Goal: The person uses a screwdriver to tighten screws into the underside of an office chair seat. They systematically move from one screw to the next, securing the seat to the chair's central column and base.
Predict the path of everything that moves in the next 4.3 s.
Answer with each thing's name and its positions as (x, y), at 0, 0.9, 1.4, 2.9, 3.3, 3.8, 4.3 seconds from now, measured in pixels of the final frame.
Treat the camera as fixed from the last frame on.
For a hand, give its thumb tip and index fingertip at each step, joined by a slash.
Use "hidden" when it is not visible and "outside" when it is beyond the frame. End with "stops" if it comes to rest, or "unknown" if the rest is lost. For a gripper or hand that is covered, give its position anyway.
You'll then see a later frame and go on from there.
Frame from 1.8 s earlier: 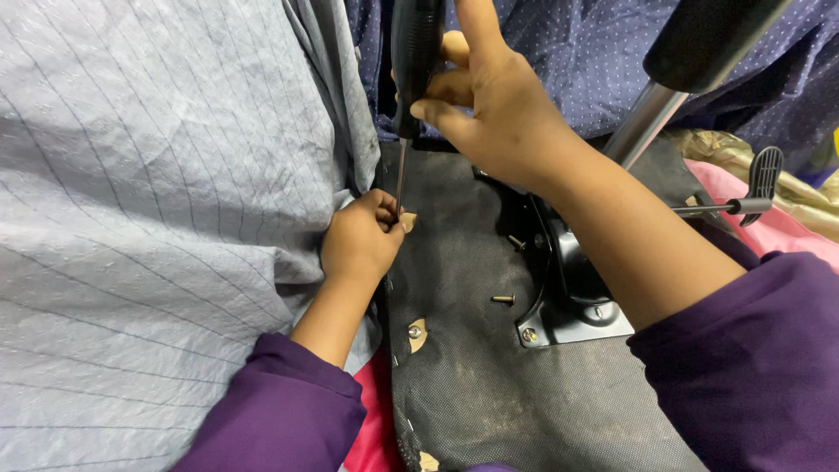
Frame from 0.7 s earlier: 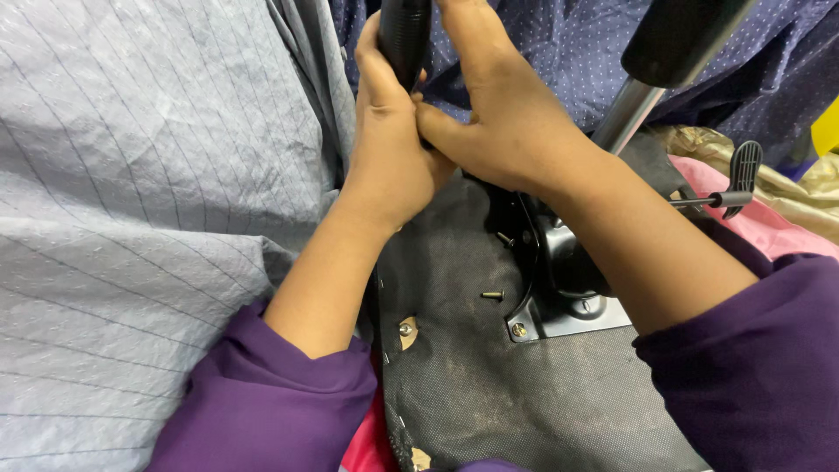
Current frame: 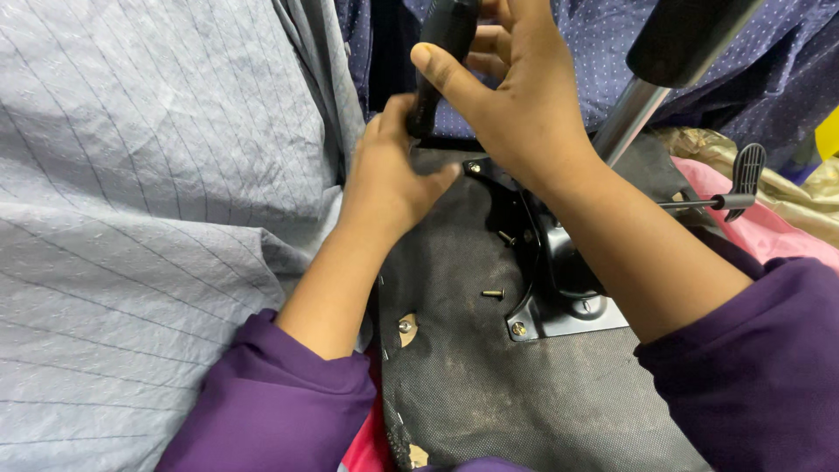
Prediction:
black-handled screwdriver: (423, 111) (401, 109) (398, 110) (394, 106) (415, 88) (403, 72) (417, 82)
left hand: (450, 167)/(416, 106) (399, 211)/(393, 211) (396, 211)/(387, 209) (412, 215)/(398, 189) (483, 99)/(400, 27) (462, 58)/(456, 65) (453, 72)/(427, 40)
right hand: (424, 60)/outside (411, 76)/outside (402, 77)/outside (373, 55)/outside (395, 30)/(420, 1) (422, 27)/(417, 18) (433, 14)/(439, 45)

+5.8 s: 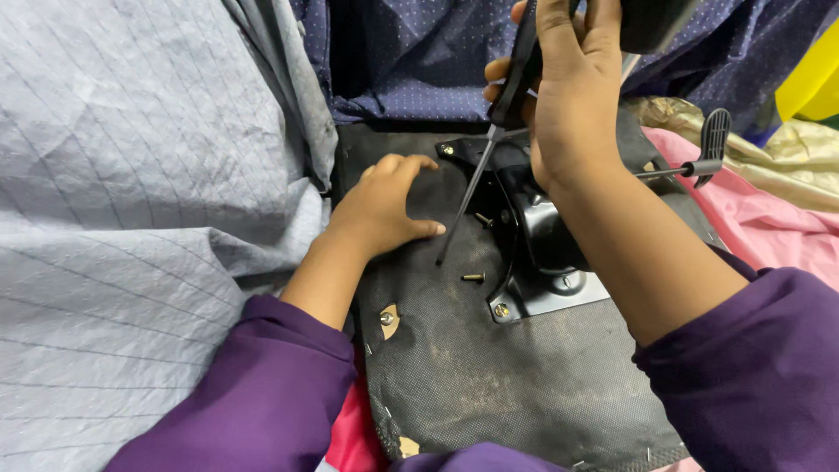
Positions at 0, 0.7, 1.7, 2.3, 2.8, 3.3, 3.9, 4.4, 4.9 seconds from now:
black-handled screwdriver: (505, 111) (671, 228) (724, 209) (764, 202) (800, 202) outside outside outside outside
small metal screw: (484, 220) hidden hidden hidden (771, 360) (833, 367) outside outside outside
left hand: (436, 234)/(428, 168) (464, 208)/(461, 177) (456, 179)/(442, 187) (667, 287)/(655, 275) (695, 337)/(688, 318) (727, 345)/(718, 316) (820, 381)/(798, 361) (796, 358)/(782, 347) (770, 363)/(757, 353)
right hand: outside (683, 86)/(634, 81) (708, 118)/(688, 144) (808, 82)/(766, 124) outside outside outside outside outside

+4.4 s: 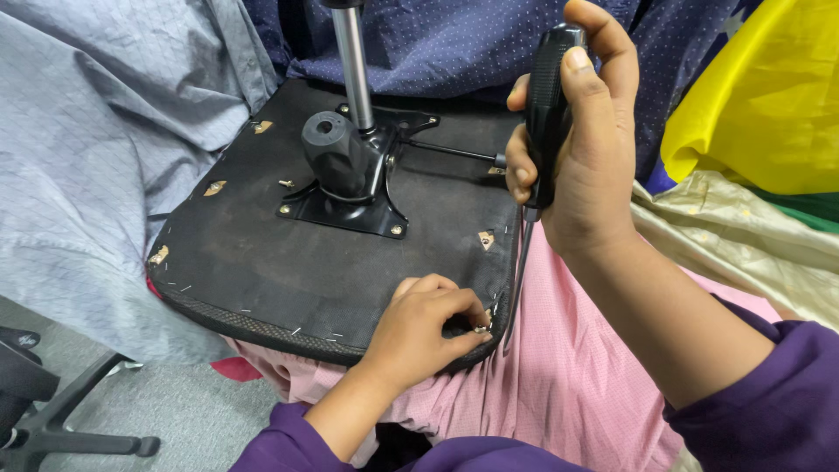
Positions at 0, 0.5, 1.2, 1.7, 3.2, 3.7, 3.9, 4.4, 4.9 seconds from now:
black-handled screwdriver: (537, 194) (531, 213) (507, 227) (524, 217) (465, 222) (484, 214) (486, 212) (498, 224) (508, 227)
right hand: (580, 61)/(578, 18) (567, 87)/(566, 41) (543, 128)/(554, 76) (589, 110)/(600, 56) (465, 178)/(453, 75) (467, 182)/(468, 56) (501, 175)/(496, 49) (472, 204)/(525, 61) (498, 203)/(553, 68)

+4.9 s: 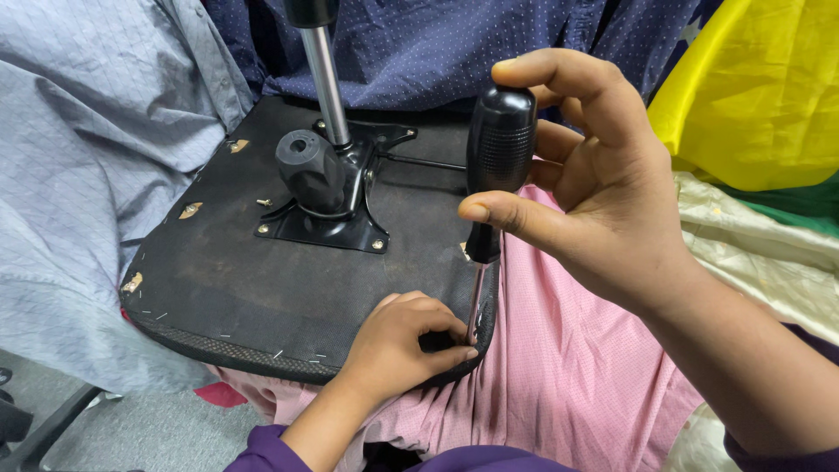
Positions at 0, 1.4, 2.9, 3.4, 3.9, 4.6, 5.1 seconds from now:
black-handled screwdriver: (484, 240) (495, 238) (513, 237) (509, 235) (511, 240) (508, 245) (493, 242)
left hand: (472, 357)/(458, 344) (470, 355)/(452, 338) (467, 356)/(446, 339) (467, 359)/(440, 320) (467, 360)/(447, 324) (467, 357)/(449, 338) (469, 356)/(457, 338)
right hand: (472, 216)/(518, 79) (497, 198)/(550, 62) (509, 200)/(590, 68) (505, 198)/(599, 64) (506, 209)/(597, 68) (491, 226)/(587, 71) (501, 226)/(540, 81)

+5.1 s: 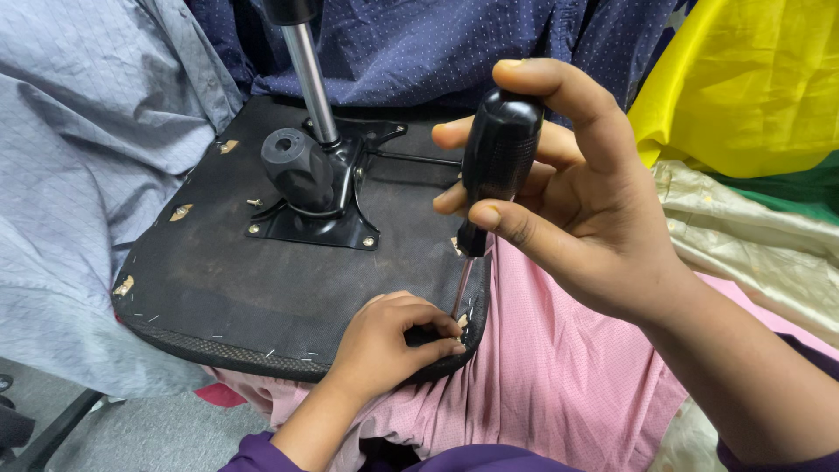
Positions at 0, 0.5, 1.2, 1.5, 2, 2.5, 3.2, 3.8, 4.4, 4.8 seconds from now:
left hand: (462, 351)/(450, 334) (462, 350)/(442, 317) (460, 345)/(445, 335) (461, 345)/(444, 335) (459, 345)/(451, 330) stops
right hand: (482, 220)/(514, 72) (506, 208)/(535, 45) (486, 210)/(498, 64) (488, 215)/(498, 73) (495, 209)/(511, 69) (501, 216)/(518, 72) (489, 170)/(546, 67) (448, 159)/(489, 50) (477, 147)/(484, 60) (455, 147)/(472, 63)

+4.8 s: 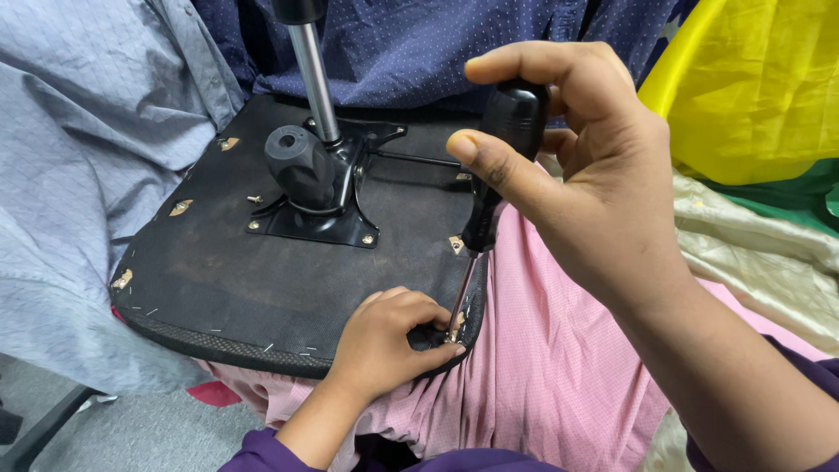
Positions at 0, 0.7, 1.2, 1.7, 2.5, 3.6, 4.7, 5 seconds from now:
black-handled screwdriver: (480, 229) (454, 237) (462, 233) (472, 240) (472, 239) (465, 233) (473, 235) (470, 238)
left hand: (458, 350)/(445, 327) (455, 362)/(445, 331) (457, 363)/(447, 328) (454, 354)/(444, 331) (426, 265)/(433, 260) (425, 250)/(432, 247) stops
right hand: (457, 144)/(476, 65) (481, 136)/(460, 68) (483, 142)/(493, 60) (459, 150)/(486, 72) (456, 149)/(488, 74) (504, 141)/(501, 80) (483, 124)/(506, 70) (477, 129)/(503, 82)

